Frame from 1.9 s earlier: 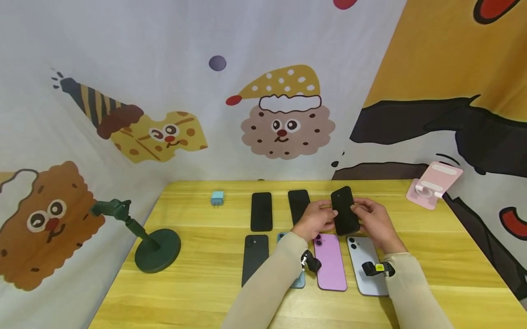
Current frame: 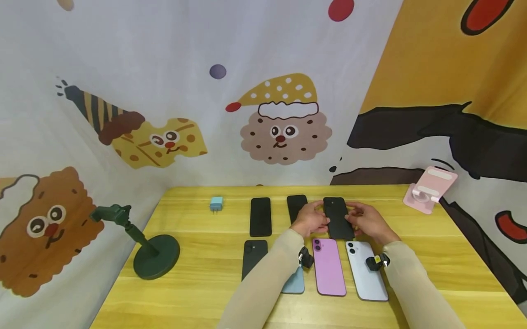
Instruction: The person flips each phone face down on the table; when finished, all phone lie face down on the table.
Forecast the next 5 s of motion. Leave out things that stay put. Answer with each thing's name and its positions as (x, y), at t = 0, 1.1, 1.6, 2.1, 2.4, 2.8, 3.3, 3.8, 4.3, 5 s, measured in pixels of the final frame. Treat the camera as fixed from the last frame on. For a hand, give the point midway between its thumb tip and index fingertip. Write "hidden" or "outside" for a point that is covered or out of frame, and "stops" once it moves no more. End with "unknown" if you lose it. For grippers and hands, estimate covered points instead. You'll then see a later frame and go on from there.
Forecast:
left hand: (329, 211) (323, 213) (306, 206) (296, 205) (295, 206) (291, 206) (290, 205) (299, 204) (305, 209) (295, 206)
right hand: (347, 210) (344, 207) (324, 202) (309, 204) (309, 205) (307, 206) (305, 207) (301, 203) (306, 204) (307, 199)

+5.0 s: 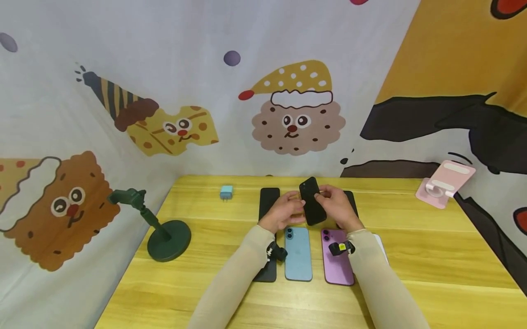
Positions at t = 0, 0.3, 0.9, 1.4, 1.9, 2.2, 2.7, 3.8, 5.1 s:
left hand: (305, 197) (305, 196) (302, 196) (304, 200) (303, 201) (301, 200) (285, 195) (261, 197) (268, 193)
right hand: (317, 191) (318, 191) (318, 195) (320, 199) (322, 197) (322, 195) (304, 192) (278, 199) (271, 197)

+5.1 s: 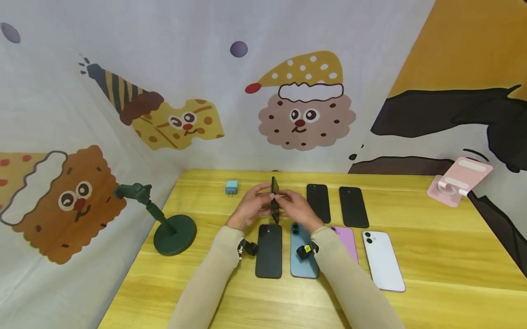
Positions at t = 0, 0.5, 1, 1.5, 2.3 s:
right hand: (277, 194) (283, 190) (287, 190) (285, 187) (291, 194)

